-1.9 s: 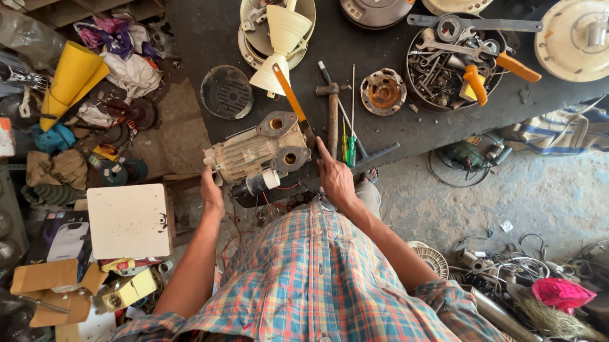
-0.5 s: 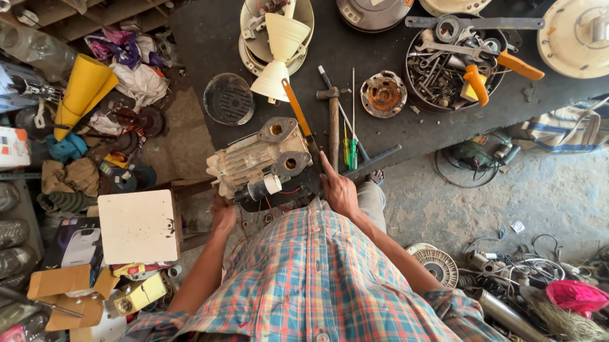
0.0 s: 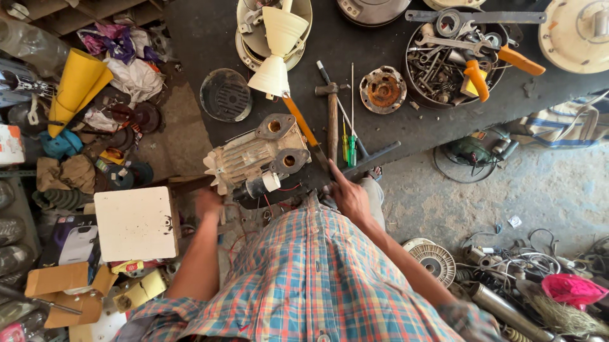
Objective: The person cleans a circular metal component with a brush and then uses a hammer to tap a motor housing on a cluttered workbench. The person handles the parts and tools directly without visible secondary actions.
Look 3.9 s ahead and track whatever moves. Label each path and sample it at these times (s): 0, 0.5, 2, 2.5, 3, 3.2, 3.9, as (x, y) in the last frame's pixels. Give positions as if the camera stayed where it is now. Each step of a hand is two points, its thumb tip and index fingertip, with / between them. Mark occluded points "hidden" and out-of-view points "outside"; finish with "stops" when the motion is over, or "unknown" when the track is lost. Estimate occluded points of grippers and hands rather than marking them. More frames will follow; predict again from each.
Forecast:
orange-handled flat metal blade: (309, 138) (302, 128) (293, 106) (294, 105) (306, 123) (296, 116) (295, 103)
left hand: (224, 189)/(218, 185) (198, 156)/(212, 157) (214, 176)/(203, 162) (222, 179)/(205, 162) (226, 191)/(217, 170) (226, 192)/(219, 169) (225, 189)/(213, 170)
right hand: (335, 185)/(336, 158) (324, 179)/(325, 152) (315, 155)/(315, 128) (317, 152)/(318, 125) (327, 173)/(330, 147) (318, 166)/(319, 139) (316, 157)/(318, 132)

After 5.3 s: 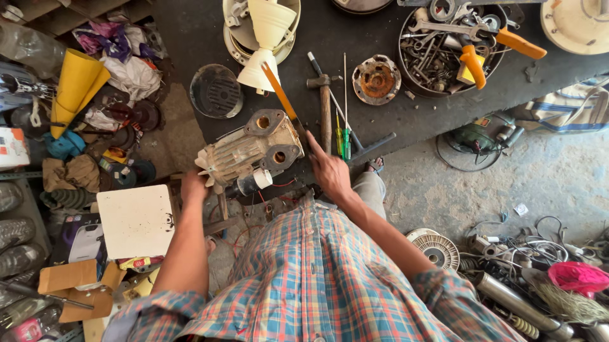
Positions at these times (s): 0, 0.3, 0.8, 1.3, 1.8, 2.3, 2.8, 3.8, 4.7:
orange-handled flat metal blade: (287, 107) (285, 104) (291, 106) (285, 104) (277, 101) (320, 130) (293, 118) (344, 120) (367, 59)
beige pump motor: (251, 151) (251, 149) (255, 150) (252, 152) (248, 155) (251, 158) (252, 156) (248, 150) (250, 167)
left hand: (210, 174)/(208, 169) (200, 171)/(202, 165) (195, 164)/(199, 158) (188, 169)/(185, 158) (198, 172)/(184, 166) (192, 170)/(192, 161) (206, 183)/(187, 168) (207, 183)/(213, 177) (202, 174)/(200, 166)
right hand: (311, 156)/(312, 130) (308, 152)/(309, 126) (312, 154)/(312, 128) (310, 153)/(309, 127) (303, 149)/(302, 123) (337, 179)/(340, 154) (313, 166)/(314, 140) (358, 171)/(361, 147) (476, 24)/outside

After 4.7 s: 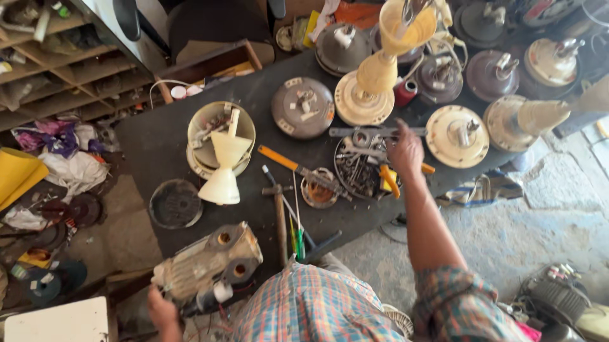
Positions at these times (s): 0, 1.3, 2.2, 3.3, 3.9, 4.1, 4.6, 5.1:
beige pump motor: (209, 267) (230, 262) (223, 260) (229, 253) stops
left hand: (156, 282)/(154, 272) (182, 279)/(167, 267) (163, 279)/(165, 273) (166, 274)/(178, 271) stops
right hand: (388, 141)/(398, 120) (422, 93)/(433, 89) (287, 236)/(272, 224) (290, 260)/(276, 227) (288, 253)/(279, 223) (285, 253)/(277, 222) (285, 257)/(272, 224) (285, 254)/(276, 219)

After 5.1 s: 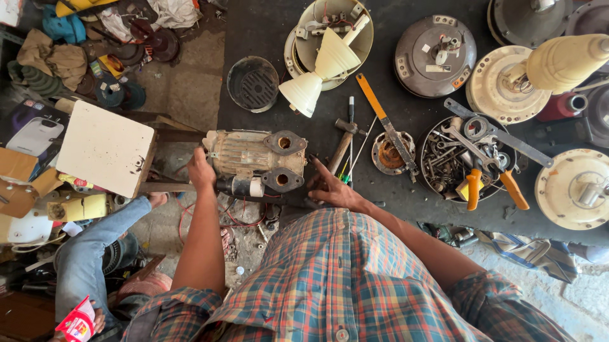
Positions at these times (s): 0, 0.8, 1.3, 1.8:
orange-handled flat metal blade: (386, 124) (386, 124) (386, 124) (388, 109)
right hand: (312, 194)/(317, 158) (315, 204)/(315, 162) (321, 197)/(319, 159) (413, 138)/(426, 113)

